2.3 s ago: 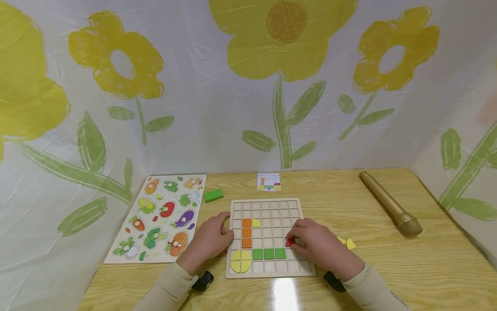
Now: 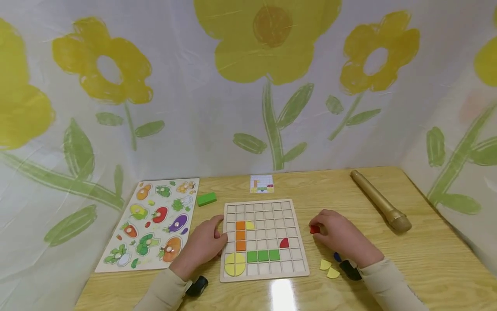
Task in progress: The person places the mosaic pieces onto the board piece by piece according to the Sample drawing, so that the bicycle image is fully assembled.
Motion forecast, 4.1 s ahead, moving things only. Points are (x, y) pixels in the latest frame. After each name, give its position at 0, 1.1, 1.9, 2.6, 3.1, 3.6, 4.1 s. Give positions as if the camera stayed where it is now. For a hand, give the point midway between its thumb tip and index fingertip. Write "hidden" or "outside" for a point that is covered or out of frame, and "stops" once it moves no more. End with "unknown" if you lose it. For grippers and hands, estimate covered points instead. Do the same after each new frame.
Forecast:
red square tile: (315, 230) (294, 238) stops
right hand: (305, 230) (287, 238) (286, 240) (286, 241) (285, 241) (297, 238) (327, 240)

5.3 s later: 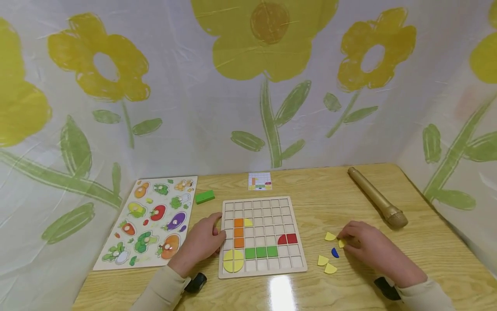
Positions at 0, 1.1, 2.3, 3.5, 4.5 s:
yellow quarter-circle tile: (341, 244) (287, 251) stops
right hand: (332, 242) (281, 250) (277, 251) (321, 259) (325, 269)

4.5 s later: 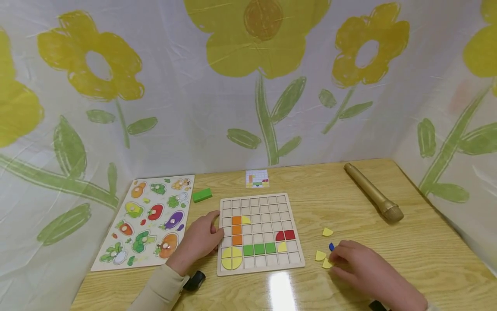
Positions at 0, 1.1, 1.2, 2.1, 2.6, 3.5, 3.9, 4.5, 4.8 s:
yellow quarter-circle tile: (320, 256) (308, 249) (308, 248) (294, 244) stops
right hand: (323, 265) (300, 249) (299, 248) (286, 244) (285, 243) (286, 243) (309, 247) (317, 266) (320, 267)

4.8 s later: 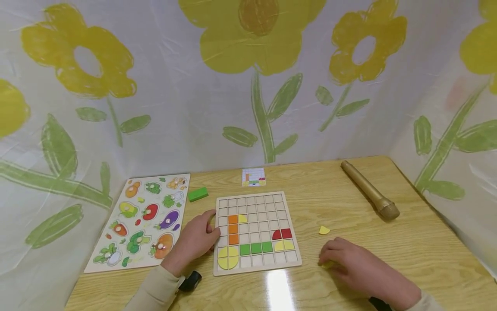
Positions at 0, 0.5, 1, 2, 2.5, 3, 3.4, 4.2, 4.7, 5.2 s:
yellow quarter-circle tile: (328, 263) (327, 263) (304, 258) (281, 256) stops
yellow quarter-circle tile: (324, 230) (324, 230) (324, 230) (324, 230) (324, 230) (324, 230) (324, 231) (323, 231) (320, 233) (297, 246)
right hand: (318, 266) (319, 262) (298, 258) (275, 257) (275, 257) (279, 251) (310, 234) (314, 234) (310, 234) (290, 246)

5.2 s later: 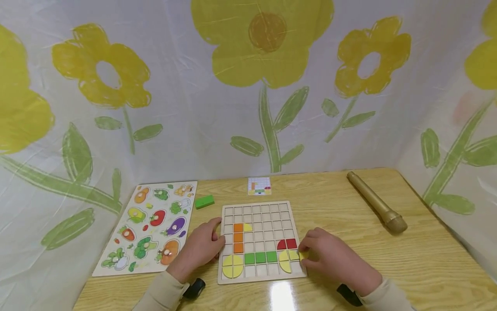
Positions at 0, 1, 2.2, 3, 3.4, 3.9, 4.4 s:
yellow quarter-circle tile: (302, 256) (296, 265) (295, 265) (295, 265) (295, 265) (295, 265) hidden
blue semicircle tile: hidden hidden (334, 258) (324, 253) (319, 252) (294, 250) (263, 266)
right hand: (295, 256) (289, 265) (327, 260) (315, 255) (310, 252) (286, 251) (258, 264)

